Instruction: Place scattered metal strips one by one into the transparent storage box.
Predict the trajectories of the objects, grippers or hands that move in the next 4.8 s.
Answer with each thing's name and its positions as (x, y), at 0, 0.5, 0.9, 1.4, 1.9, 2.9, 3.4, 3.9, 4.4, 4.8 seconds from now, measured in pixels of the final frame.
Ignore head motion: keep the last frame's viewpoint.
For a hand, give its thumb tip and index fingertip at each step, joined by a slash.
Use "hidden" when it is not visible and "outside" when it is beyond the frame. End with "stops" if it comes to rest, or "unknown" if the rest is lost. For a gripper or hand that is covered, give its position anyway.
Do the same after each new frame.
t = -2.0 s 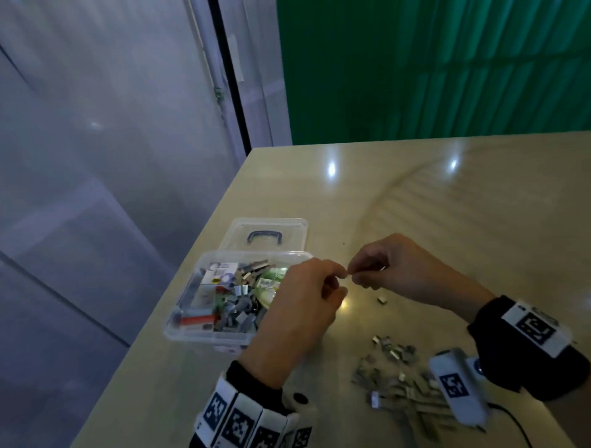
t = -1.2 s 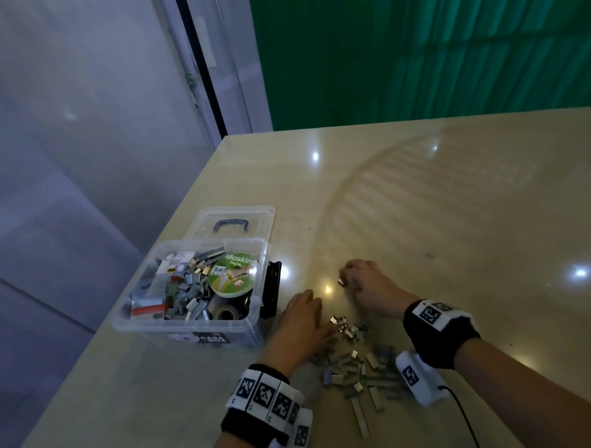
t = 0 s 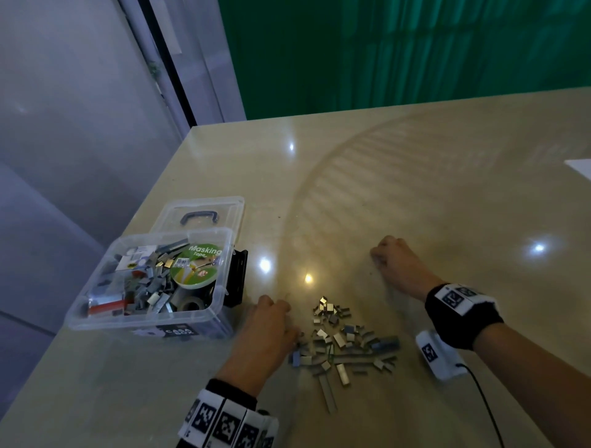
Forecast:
small bunch of metal strips: hidden hidden hidden (317, 313) (316, 310) (157, 270) (145, 252) hidden hidden hidden
small bunch of metal strips: hidden hidden hidden (343, 315) (340, 315) (197, 250) (158, 243) hidden hidden hidden
left hand: (296, 322)/(293, 307) (326, 314)/(319, 302) (332, 317)/(323, 309) (321, 318)/(323, 309) (321, 311)/(317, 310) (165, 270)/(170, 270) (147, 255)/(152, 253) (124, 234)/(139, 238) (234, 238)/(239, 240) (321, 312)/(310, 296)
right hand: (383, 260)/(379, 267) (349, 312)/(344, 298) (339, 321)/(341, 310) (344, 326)/(341, 318) (342, 317)/(336, 313) (201, 254)/(192, 252) (159, 242)/(154, 245) (173, 225)/(168, 229) (250, 247)/(245, 247) (347, 310)/(345, 293)

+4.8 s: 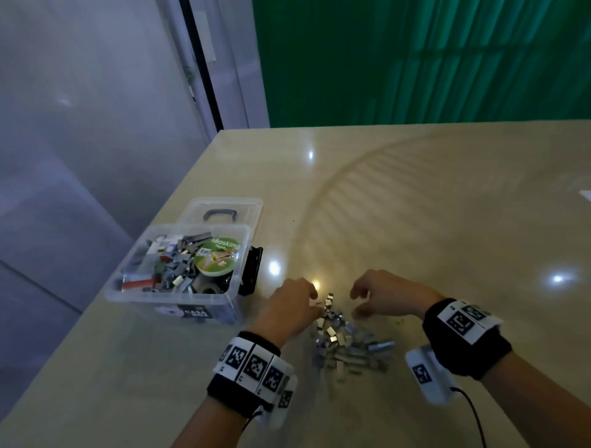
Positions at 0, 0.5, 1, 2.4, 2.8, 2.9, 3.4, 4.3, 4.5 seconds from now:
small bunch of metal strips: hidden hidden (331, 341) (304, 291) (172, 253) (164, 252) (164, 244) hidden hidden
small bunch of metal strips: hidden hidden (370, 337) (338, 293) (221, 246) (197, 242) (182, 237) hidden hidden
left hand: (326, 311)/(317, 296) (341, 350)/(329, 316) (334, 344)/(334, 337) (308, 294)/(315, 289) (174, 257)/(181, 251) (160, 253)/(168, 249) (162, 241)/(173, 238) (165, 241)/(179, 231) (166, 237)/(177, 228)
right hand: (350, 312)/(349, 297) (367, 352)/(360, 328) (373, 350)/(367, 337) (341, 296)/(337, 296) (225, 251)/(221, 252) (199, 245)/(195, 246) (182, 237)/(184, 234) (199, 260)/(191, 270) (195, 258)/(194, 260)

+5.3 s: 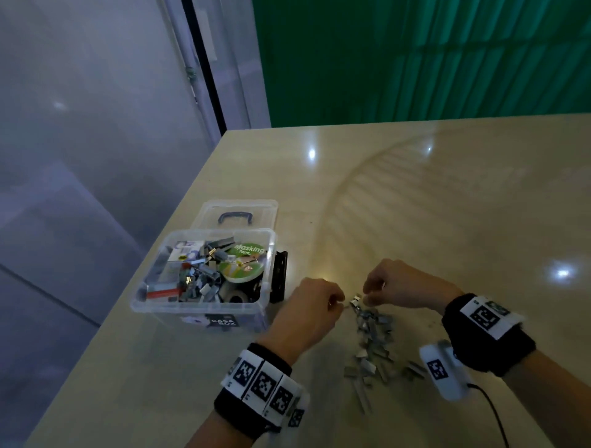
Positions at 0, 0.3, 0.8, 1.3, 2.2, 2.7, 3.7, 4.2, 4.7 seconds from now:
small bunch of metal strips: hidden hidden hidden (354, 321) (346, 321) (350, 325) (319, 302) (187, 279) (174, 265)
small bunch of metal strips: hidden hidden hidden (375, 321) (369, 323) (370, 323) (348, 292) (203, 266) (183, 265)
left hand: (343, 305)/(346, 298) (354, 317)/(346, 307) (369, 324)/(365, 315) (365, 325)/(362, 311) (355, 326)/(356, 323) (353, 324)/(353, 322) (337, 297)/(341, 288) (191, 283)/(196, 278) (183, 286)/(189, 279)
right hand: (364, 302)/(366, 295) (376, 308)/(360, 302) (382, 340)/(385, 327) (367, 344)/(368, 318) (368, 335)/(371, 331) (372, 330)/(367, 325) (353, 298)/(345, 298) (217, 269)/(214, 275) (192, 268)/(183, 272)

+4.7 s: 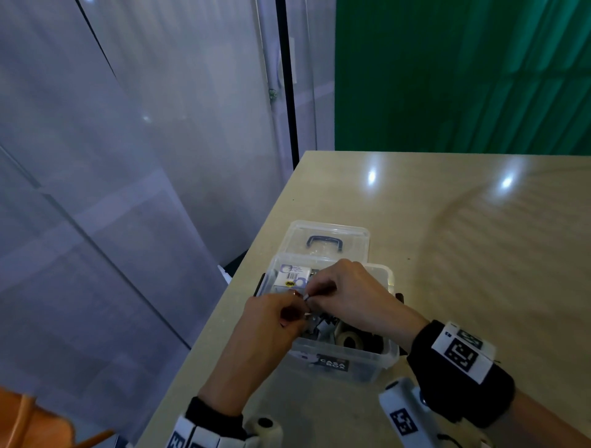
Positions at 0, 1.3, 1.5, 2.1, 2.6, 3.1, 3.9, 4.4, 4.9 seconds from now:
small bunch of metal strips: hidden hidden hidden (480, 396) (475, 390) (479, 390) (490, 377) (498, 366) (458, 324)
small bunch of metal strips: hidden hidden hidden (504, 399) (514, 403) (506, 399) (504, 383) (521, 369) (482, 329)
left hand: (305, 319)/(311, 313) (461, 338)/(462, 327) (505, 391)/(502, 379) (488, 404)/(480, 388) (486, 398)/(478, 382) (495, 398)/(492, 384) (491, 377)/(490, 363) (502, 365)/(505, 360) (452, 323)/(464, 321)
right hand: (316, 302)/(307, 305) (479, 364)/(478, 367) (526, 414)/(517, 402) (517, 407)/(496, 391) (515, 409)/(505, 396) (512, 399)/(500, 387) (514, 390)/(500, 379) (523, 379)/(513, 375) (475, 329)/(476, 332)

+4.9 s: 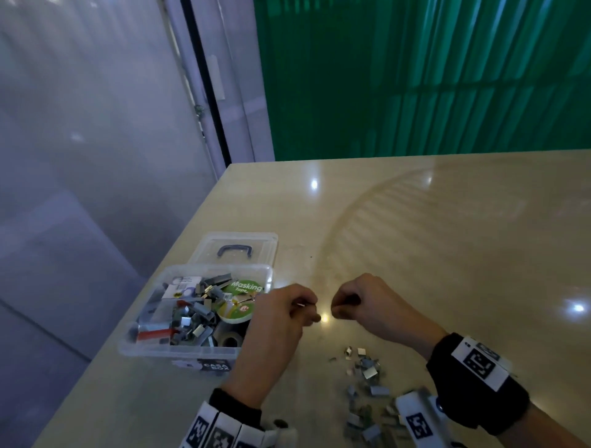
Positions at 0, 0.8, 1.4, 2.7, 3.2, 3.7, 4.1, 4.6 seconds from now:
small bunch of metal strips: (309, 308) (197, 289) hidden hidden hidden hidden hidden hidden
small bunch of metal strips: (336, 309) (209, 282) hidden hidden hidden hidden hidden hidden
small bunch of metal strips: hidden hidden hidden hidden hidden hidden (351, 375) (342, 366)
gray metal staple strips: hidden hidden hidden hidden hidden hidden (411, 379) (391, 378)
left hand: (306, 308)/(313, 304) (186, 291)/(202, 286) (252, 280)/(261, 272) (357, 409)/(351, 355) (371, 404)/(362, 388) (362, 391)/(356, 386) (354, 362)/(353, 368) (340, 361)/(344, 362)
right hand: (331, 310)/(331, 313) (220, 281)/(209, 281) (328, 280)/(323, 276) (369, 413)/(360, 354) (388, 391)/(381, 373) (394, 406)/(391, 391) (394, 395)/(393, 392) (391, 380)/(386, 378)

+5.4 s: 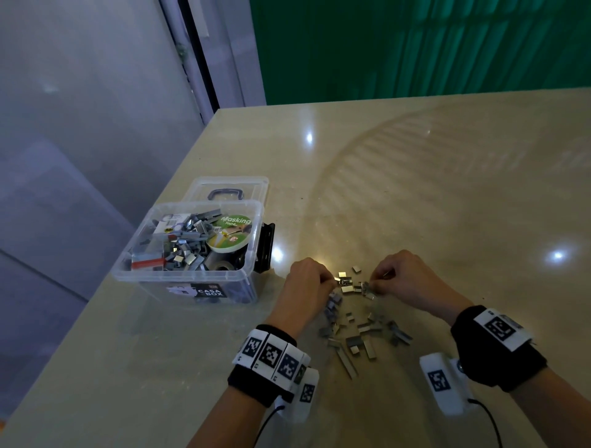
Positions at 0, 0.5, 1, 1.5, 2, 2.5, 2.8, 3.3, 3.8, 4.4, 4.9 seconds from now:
small bunch of metal strips: (333, 280) (249, 224) (177, 236) hidden hidden hidden hidden hidden hidden hidden hidden
gray metal staple strips: (370, 286) (299, 234) (189, 221) hidden hidden hidden hidden hidden hidden hidden hidden
small bunch of metal strips: hidden hidden hidden hidden hidden hidden hidden hidden (336, 296) (333, 295) (315, 261)
small bunch of metal strips: hidden hidden hidden hidden hidden hidden hidden hidden (351, 294) (354, 292) (339, 245)
left hand: (330, 279)/(334, 284) (247, 232)/(261, 218) (173, 240)/(186, 235) (163, 215)/(168, 205) (245, 204)/(245, 194) (336, 266)/(334, 256) (346, 284)/(341, 267) (328, 297)/(319, 287) (339, 303)/(338, 289) (335, 294)/(337, 291) (322, 260)/(326, 255)
right hand: (368, 284)/(371, 287) (303, 234)/(308, 240) (198, 219)/(203, 223) (191, 206)/(189, 206) (262, 198)/(261, 204) (355, 257)/(349, 254) (364, 280)/(352, 279) (381, 325)/(375, 292) (345, 305)/(345, 291) (362, 292)/(357, 293) (335, 260)/(335, 255)

